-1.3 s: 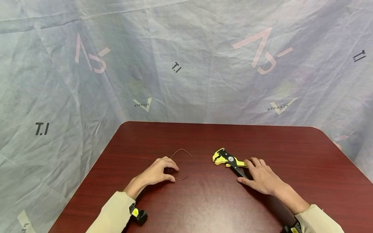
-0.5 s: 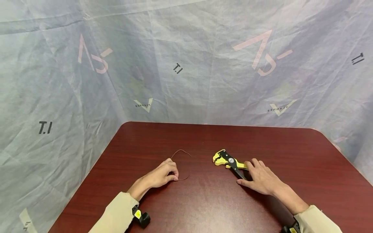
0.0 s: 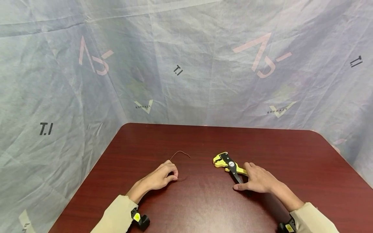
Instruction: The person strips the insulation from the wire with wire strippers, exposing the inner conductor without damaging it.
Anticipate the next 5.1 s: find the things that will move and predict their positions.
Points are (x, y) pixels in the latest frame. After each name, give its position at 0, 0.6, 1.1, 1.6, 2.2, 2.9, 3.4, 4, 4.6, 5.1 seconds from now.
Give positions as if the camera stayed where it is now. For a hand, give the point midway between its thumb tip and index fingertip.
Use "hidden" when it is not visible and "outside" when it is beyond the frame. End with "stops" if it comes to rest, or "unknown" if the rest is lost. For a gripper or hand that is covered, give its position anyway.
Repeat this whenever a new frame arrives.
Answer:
thin brown wire: (173, 157) (171, 157) (174, 158) (177, 161) (178, 160) (179, 158) (182, 156) (183, 153) stops
yellow and black wire stripper: (233, 166) (233, 168) (234, 167) (235, 160) (230, 156) (229, 156) (225, 157) (218, 158) stops
left hand: (177, 180) (177, 172) (178, 165) (184, 166) (183, 162) (183, 158) (185, 156) (187, 152) (190, 154) (190, 155)
right hand: (240, 182) (238, 185) (238, 182) (232, 172) (228, 166) (225, 166) (220, 168) (215, 179) (216, 180) (217, 182)

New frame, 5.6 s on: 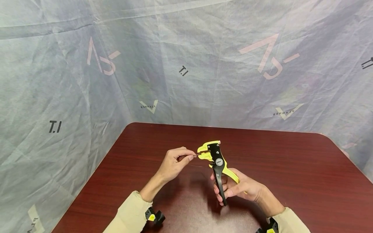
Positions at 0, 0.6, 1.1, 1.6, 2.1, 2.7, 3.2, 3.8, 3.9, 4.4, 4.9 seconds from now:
thin brown wire: (190, 157) (190, 157) (190, 157) (190, 157) (189, 157) (187, 156) (187, 157) (187, 157) (187, 157) (187, 157) (182, 158)
yellow and black wire stripper: (220, 166) (219, 168) (219, 167) (218, 168) (217, 167) (214, 168) (214, 167) (215, 166) (215, 165) (215, 164) (225, 159)
left hand: (196, 157) (197, 159) (197, 159) (196, 159) (196, 159) (193, 159) (193, 159) (193, 159) (193, 159) (193, 159) (187, 157)
right hand: (219, 187) (218, 190) (219, 190) (218, 191) (217, 192) (212, 193) (211, 193) (214, 193) (214, 193) (214, 190) (221, 184)

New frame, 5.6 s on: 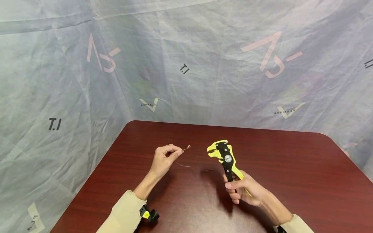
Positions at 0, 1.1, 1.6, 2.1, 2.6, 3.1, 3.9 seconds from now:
yellow and black wire stripper: (228, 162) (234, 165) (235, 165) (236, 166) (237, 168) (236, 170) (237, 172)
left hand: (183, 153) (187, 158) (187, 164) (187, 173) (188, 177) stops
right hand: (228, 185) (231, 184) (233, 185) (235, 185) (238, 185) (240, 184) (243, 185)

